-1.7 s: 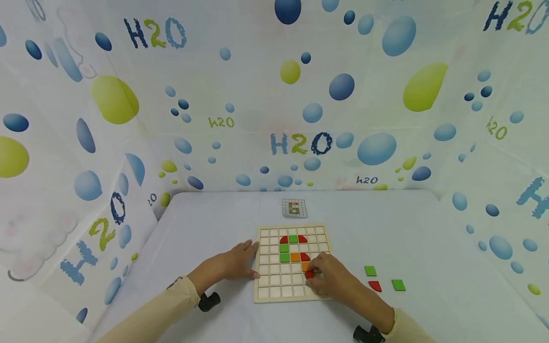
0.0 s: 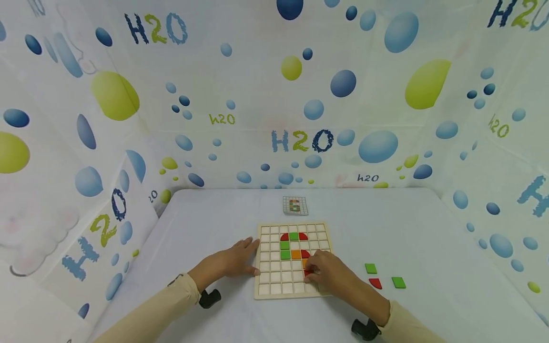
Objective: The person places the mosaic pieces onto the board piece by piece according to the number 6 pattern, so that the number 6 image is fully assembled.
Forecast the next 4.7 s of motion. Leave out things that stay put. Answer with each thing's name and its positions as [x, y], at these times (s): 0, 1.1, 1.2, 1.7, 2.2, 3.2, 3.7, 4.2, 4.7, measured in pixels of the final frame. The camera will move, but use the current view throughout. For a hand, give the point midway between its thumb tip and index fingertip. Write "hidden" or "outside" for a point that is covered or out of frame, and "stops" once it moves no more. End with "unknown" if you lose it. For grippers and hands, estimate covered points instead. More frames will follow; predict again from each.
green square mosaic piece: [399, 282] [399, 282] [399, 282] [399, 282] [399, 282] [400, 281] [399, 280] [394, 279] [378, 269]
right hand: [297, 277] [300, 272] [306, 268] [359, 264] [388, 279] [392, 283] [391, 282] [388, 280] [373, 270]

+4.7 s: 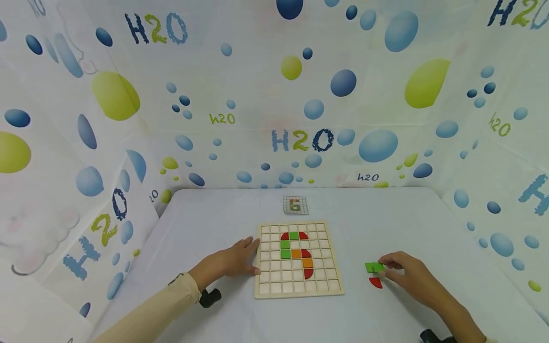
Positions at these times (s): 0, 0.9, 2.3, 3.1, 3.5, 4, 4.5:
green square mosaic piece: [377, 268] [332, 262] [299, 275] stops
right hand: [373, 269] [326, 263] [292, 278] [290, 278] [288, 278] [295, 272] [326, 259]

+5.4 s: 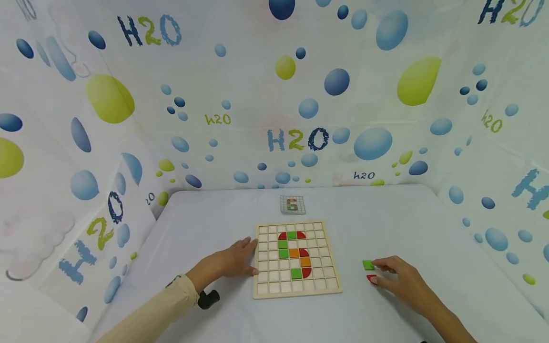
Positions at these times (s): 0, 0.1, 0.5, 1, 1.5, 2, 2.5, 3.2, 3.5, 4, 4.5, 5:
red quarter-circle mosaic piece: [372, 278] [372, 278] [372, 278] [372, 278] [371, 277] [357, 271] [327, 262] [292, 266] [285, 272] stops
right hand: [365, 272] [364, 275] [364, 279] [364, 281] [362, 280] [348, 273] [321, 266] [285, 271] [278, 276] stops

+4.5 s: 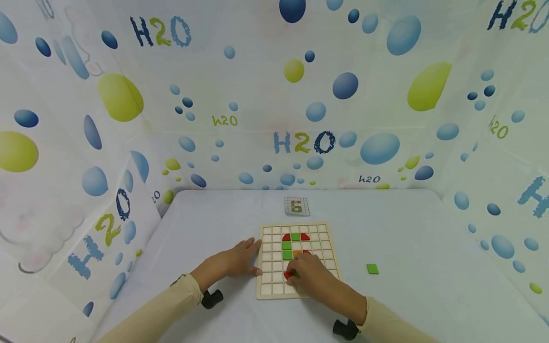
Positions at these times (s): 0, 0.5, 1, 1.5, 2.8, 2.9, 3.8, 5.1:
right hand: [281, 280] [280, 279] [281, 279] [281, 278] [344, 250] [352, 249] [365, 267] [365, 269]

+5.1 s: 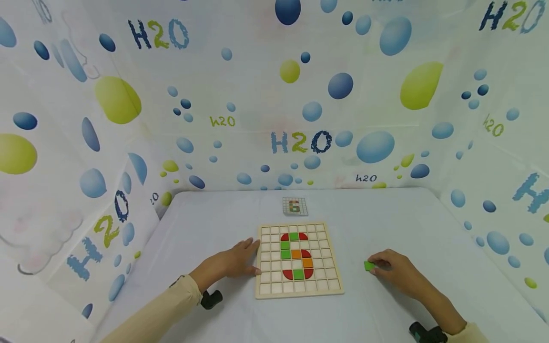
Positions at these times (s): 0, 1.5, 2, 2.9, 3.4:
green square mosaic piece: [370, 266] [315, 252] [295, 259] [288, 264] [288, 264]
right hand: [363, 268] [308, 254] [286, 261] [281, 268] [280, 269]

